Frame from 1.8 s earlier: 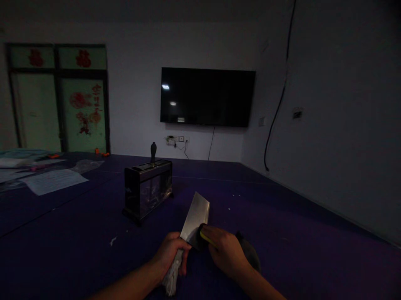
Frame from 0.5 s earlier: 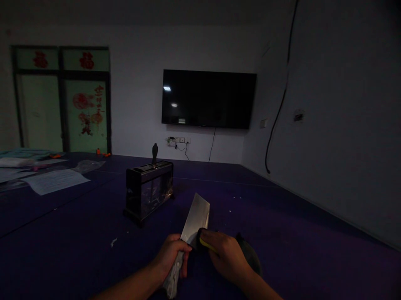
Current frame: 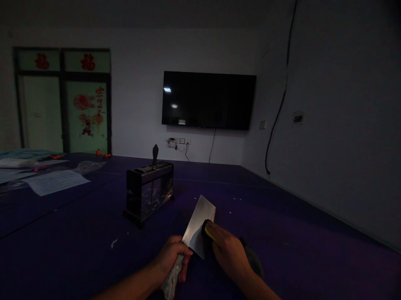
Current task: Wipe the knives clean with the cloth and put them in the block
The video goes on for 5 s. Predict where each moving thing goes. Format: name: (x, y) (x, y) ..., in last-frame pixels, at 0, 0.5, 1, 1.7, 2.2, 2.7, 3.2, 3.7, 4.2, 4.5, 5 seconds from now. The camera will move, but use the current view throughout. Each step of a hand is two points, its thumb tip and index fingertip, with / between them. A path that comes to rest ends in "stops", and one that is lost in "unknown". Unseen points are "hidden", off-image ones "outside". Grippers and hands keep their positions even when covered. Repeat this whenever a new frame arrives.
grey and yellow cloth: (209, 235) (204, 242) (212, 233) (208, 235) (209, 234) (208, 237) (213, 233) (211, 236) stops
left hand: (189, 251)/(189, 250) (189, 249)/(188, 250) (190, 253)/(190, 252) (189, 253)/(189, 252) (190, 255)/(190, 257) (189, 254)/(189, 252) (190, 258)/(191, 259) (190, 258)/(191, 254) stops
right hand: (219, 245)/(203, 227) (217, 254)/(197, 238) (221, 242)/(207, 224) (218, 246)/(203, 229) (219, 244)/(204, 227) (219, 247)/(203, 229) (222, 242)/(208, 224) (220, 245)/(204, 228) stops

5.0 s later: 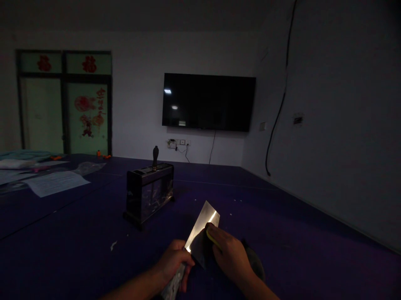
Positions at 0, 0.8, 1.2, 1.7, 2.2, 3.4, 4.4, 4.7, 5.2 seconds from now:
grey and yellow cloth: (210, 238) (210, 237) (210, 238) (210, 239) (209, 239) (213, 234) (218, 230) stops
right hand: (219, 248)/(204, 229) (220, 248)/(204, 230) (219, 248)/(205, 230) (219, 248)/(203, 232) (219, 249)/(203, 232) (222, 243)/(209, 225) (226, 238)/(215, 219) stops

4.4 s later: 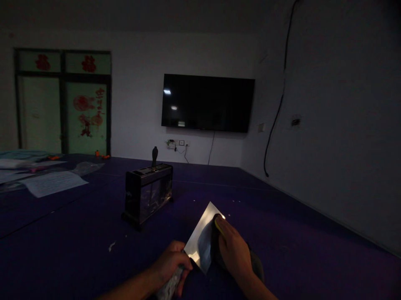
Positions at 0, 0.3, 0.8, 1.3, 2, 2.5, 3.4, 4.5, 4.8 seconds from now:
grey and yellow cloth: (217, 231) (216, 232) (216, 230) (211, 237) (218, 229) (210, 240) stops
right hand: (224, 239)/(214, 220) (224, 239)/(213, 222) (225, 239)/(214, 220) (221, 245)/(207, 229) (222, 232)/(215, 219) (217, 245)/(204, 232) (215, 245)/(202, 232) stops

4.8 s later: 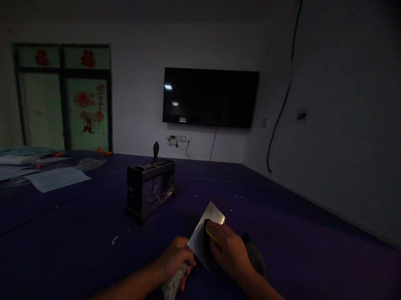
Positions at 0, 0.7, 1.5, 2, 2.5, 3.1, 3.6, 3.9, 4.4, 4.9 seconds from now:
grey and yellow cloth: (210, 235) (214, 230) (216, 227) (216, 224) (213, 228) stops
right hand: (215, 239)/(203, 229) (217, 234)/(208, 221) (218, 231)/(210, 218) (220, 229)/(213, 214) (215, 231)/(207, 219) (216, 232)/(207, 217) (216, 232)/(207, 218) (216, 232)/(207, 218) (215, 233)/(207, 220) (215, 236)/(206, 221)

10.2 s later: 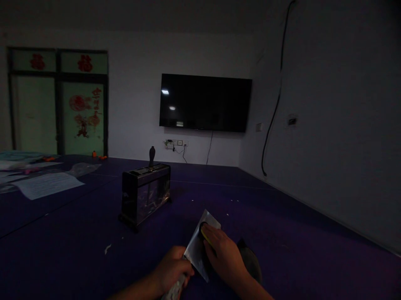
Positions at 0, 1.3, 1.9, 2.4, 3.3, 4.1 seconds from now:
left hand: (192, 272)/(194, 269) (192, 271)/(193, 269) (190, 273)/(193, 273) (191, 274)/(192, 271) (191, 277)/(192, 275) (193, 278)/(192, 277)
right hand: (209, 244)/(199, 229) (209, 245)/(199, 230) (211, 237)/(203, 225) (206, 242)/(199, 224) (216, 238)/(203, 224) (216, 235)/(205, 222)

